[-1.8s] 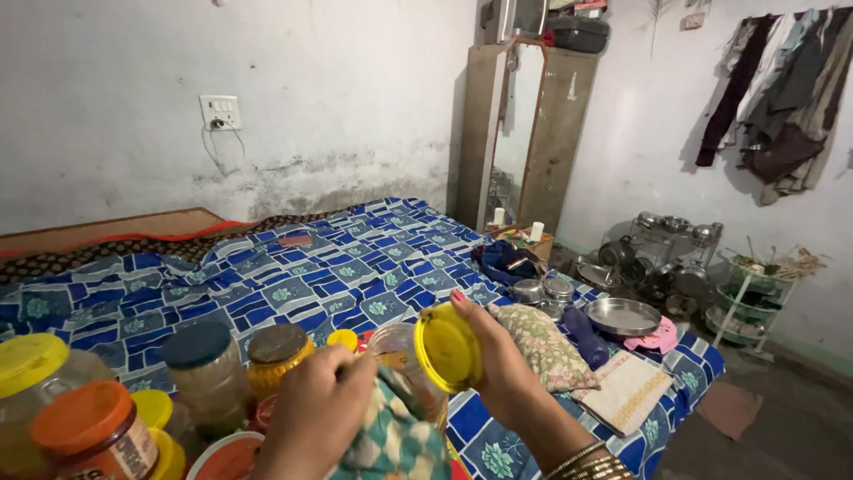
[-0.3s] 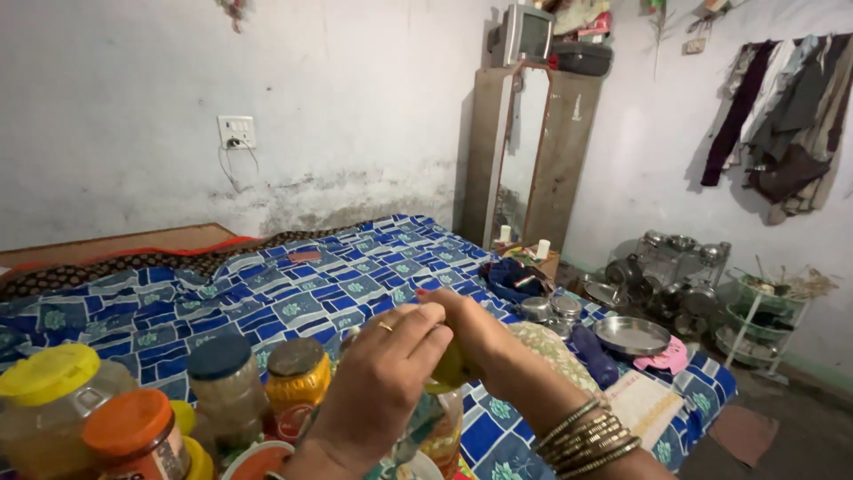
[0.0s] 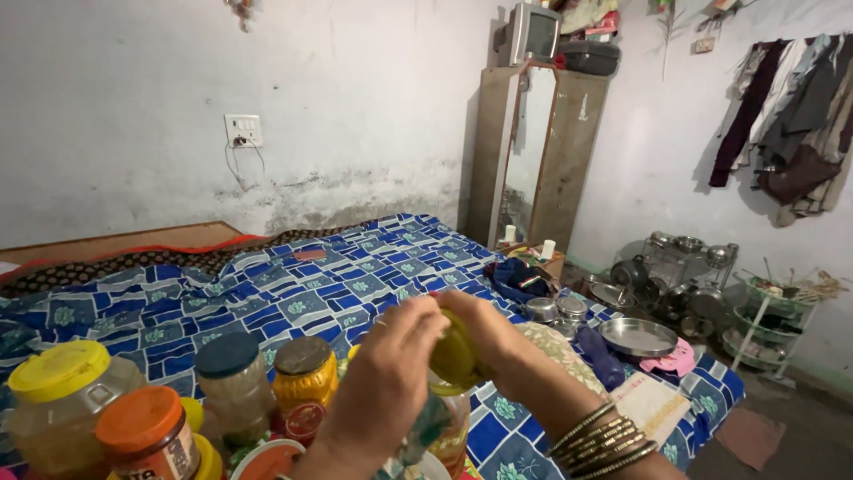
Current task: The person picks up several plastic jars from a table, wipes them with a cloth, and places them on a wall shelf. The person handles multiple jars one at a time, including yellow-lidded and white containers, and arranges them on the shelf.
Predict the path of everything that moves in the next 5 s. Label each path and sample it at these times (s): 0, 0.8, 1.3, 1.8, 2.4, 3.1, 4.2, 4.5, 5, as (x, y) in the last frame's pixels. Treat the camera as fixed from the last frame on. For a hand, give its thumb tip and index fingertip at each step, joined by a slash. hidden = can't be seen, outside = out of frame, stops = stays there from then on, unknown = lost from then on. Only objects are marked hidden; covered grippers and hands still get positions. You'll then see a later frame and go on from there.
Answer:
yellow jar lid with handle: (453, 352) (450, 351) (461, 347) (444, 333) (460, 312) (458, 316) (452, 291) (445, 298) (455, 297)
green and white checkered cloth: (420, 433) (422, 427) (396, 421) (414, 411) (429, 405) (436, 414) (413, 428) stops
left hand: (434, 339)/(441, 313) (436, 332)/(437, 321) (454, 321)/(458, 303) (415, 301)/(423, 295) (421, 327)/(426, 308) (430, 325)/(443, 309) (447, 334)/(447, 318) (431, 355)/(435, 325) (444, 343)/(446, 328)
right hand: (448, 295)/(426, 319) (450, 294)/(426, 302) (463, 280)/(452, 326) (458, 289)/(429, 319) (482, 267)/(436, 281) (473, 270)/(435, 282) (480, 255)/(449, 270) (474, 265)/(443, 274) (495, 265)/(436, 274)

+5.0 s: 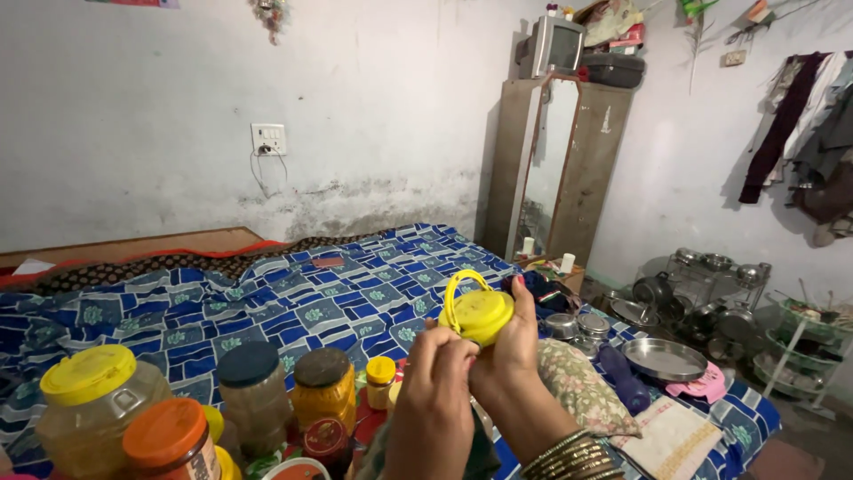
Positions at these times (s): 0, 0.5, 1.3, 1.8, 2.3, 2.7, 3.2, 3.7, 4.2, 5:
yellow jar lid with handle: (477, 315) (473, 322) (460, 340) (463, 333) (463, 327) (471, 321) (467, 322) (478, 315) (458, 322) (470, 355)
green and white checkered cloth: (433, 451) (453, 444) (422, 424) (434, 426) (429, 424) (457, 441) (446, 429) (452, 435) (426, 446) (421, 430)
left hand: (468, 364)/(470, 348) (432, 338)/(429, 333) (413, 311)/(411, 304) (436, 317)/(432, 295) (428, 308)/(425, 303) (439, 348)/(437, 340) (425, 321)/(423, 319) (434, 329)/(432, 326) (452, 345)/(457, 332) (382, 397)/(377, 387)
right hand: (520, 283)/(458, 291) (509, 290)/(465, 291) (482, 290)/(459, 302) (469, 287)/(462, 295) (476, 285)/(464, 286) (492, 284)/(477, 283) (489, 282)/(476, 286) (508, 274)/(490, 280) (487, 288)/(453, 299) (492, 324)/(482, 331)

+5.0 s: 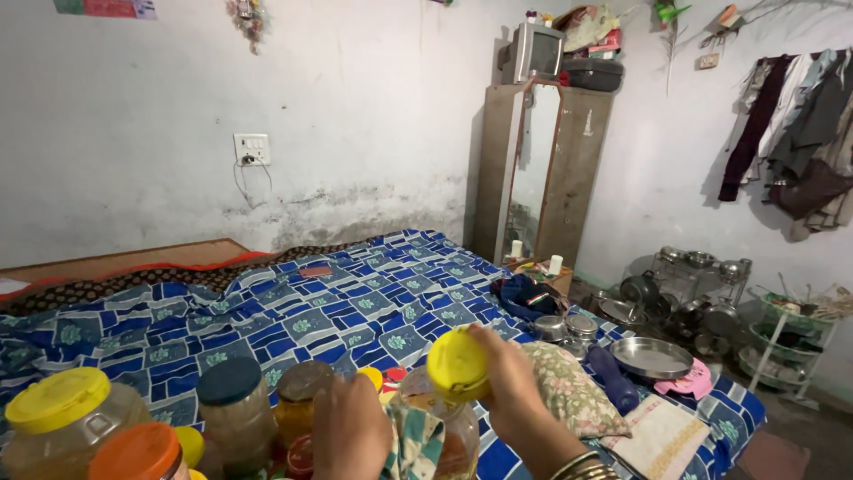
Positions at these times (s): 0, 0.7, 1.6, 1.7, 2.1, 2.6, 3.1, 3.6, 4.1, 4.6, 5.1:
yellow jar lid with handle: (458, 364) (433, 385) (444, 379) (443, 378) (437, 389) (438, 390) (426, 386) (433, 377) (428, 388) stops
clear plastic pickle jar: (446, 443) (446, 443) (455, 460) (461, 461) (474, 472) (476, 468) (468, 459) (468, 448) (477, 461) (482, 459) (483, 469)
green and white checkered cloth: (411, 443) (410, 447) (379, 451) (375, 450) outside outside (361, 476) (385, 479) (363, 476) (363, 473) outside
left hand: (370, 410)/(366, 400) (370, 421)/(368, 423) (481, 400)/(412, 360) (480, 401)/(407, 356) (459, 440)/(439, 349) (469, 430)/(462, 353) (451, 413)/(436, 350) (469, 399)/(436, 357) (458, 403)/(421, 386) (451, 427)/(440, 358) (448, 420)/(419, 373)
right hand: (480, 332)/(470, 339) (442, 360)/(440, 360) (434, 435)/(463, 363) (430, 440)/(459, 362) (425, 443)/(448, 381) (419, 444)/(448, 383) (416, 436)/(438, 378) (428, 437)/(446, 377) (421, 448)/(441, 385) stops

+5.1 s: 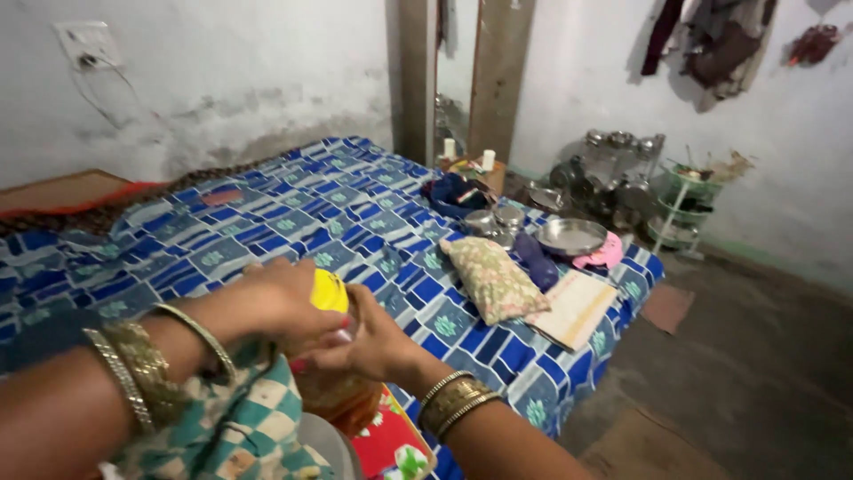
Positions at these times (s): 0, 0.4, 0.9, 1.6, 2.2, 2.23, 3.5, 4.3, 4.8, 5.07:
yellow jar lid with handle: (317, 296) (312, 298) (316, 292) (311, 300) (331, 273) (332, 266) (317, 108) (329, 126) (326, 140) (314, 111)
clear plastic pickle jar: (335, 376) (333, 375) (336, 371) (334, 372) (338, 355) (339, 350) (301, 269) (330, 234) (338, 257) (323, 245)
green and white checkered cloth: (240, 424) (233, 424) (243, 411) (250, 416) (258, 392) (255, 385) (191, 369) (275, 369) (264, 416) (264, 416)
left hand: (339, 326)/(306, 284) (344, 307)/(295, 306) (341, 315)/(292, 281) (318, 336)/(265, 289) (260, 331)/(251, 324) (251, 315)/(241, 305) (234, 201)/(291, 223) (265, 283)/(252, 296) (324, 293)/(285, 205) (359, 276)/(253, 157)
right hand: (309, 361)/(337, 292) (306, 358)/(326, 292) (311, 363)/(341, 291) (308, 353)/(332, 279) (300, 305)/(345, 250) (303, 296)/(347, 242) (298, 129)/(310, 102) (285, 162)/(342, 100) (285, 175)/(334, 119) (267, 142)/(321, 97)

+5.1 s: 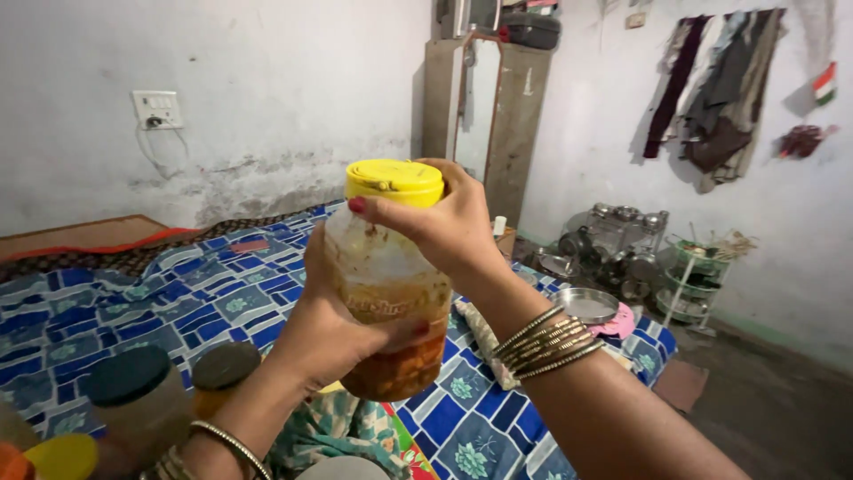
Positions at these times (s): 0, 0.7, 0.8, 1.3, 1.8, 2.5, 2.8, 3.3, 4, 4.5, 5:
yellow jar lid with handle: (395, 183) (464, 107) (496, 93) (706, 34) hidden hidden hidden hidden hidden hidden hidden
clear plastic pickle jar: (389, 293) (447, 262) (471, 259) (614, 300) hidden hidden hidden hidden hidden hidden hidden
left hand: (418, 323)/(334, 215) (469, 293)/(387, 184) (495, 303)/(414, 184) (660, 374)/(555, 196) unknown
right hand: (361, 207)/(395, 171) (519, 211)/(509, 204) (550, 226)/(520, 220) (824, 317)/(685, 260) unknown

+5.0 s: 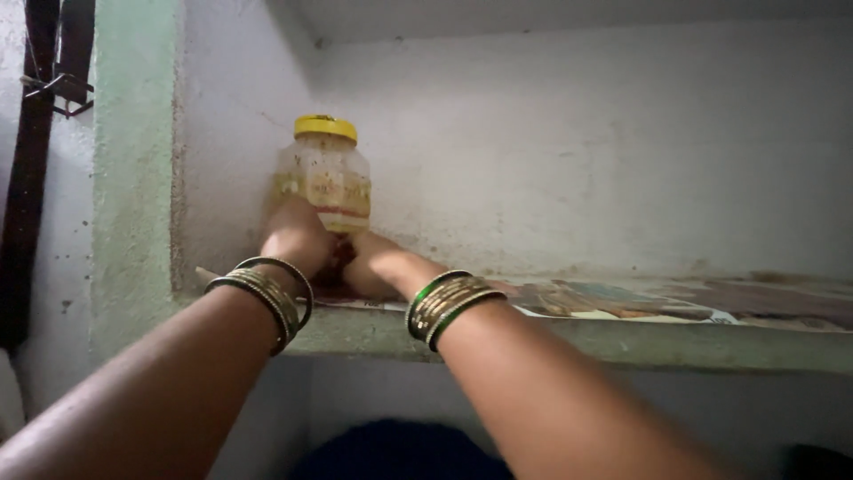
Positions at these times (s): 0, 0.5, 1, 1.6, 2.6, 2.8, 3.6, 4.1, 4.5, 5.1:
yellow jar lid with handle: (325, 129) (342, 145) (345, 152) (330, 212) (330, 212) hidden hidden hidden hidden hidden
clear plastic pickle jar: (324, 200) (342, 206) (345, 211) (323, 273) (323, 273) (323, 273) hidden hidden hidden hidden
left hand: (334, 235)/(316, 225) (343, 253)/(338, 256) (351, 250)/(342, 246) (299, 220)/(300, 222) outside unknown
right hand: (330, 277)/(324, 266) (332, 278)/(333, 265) (341, 260)/(340, 246) (331, 215)/(340, 244) outside outside unknown

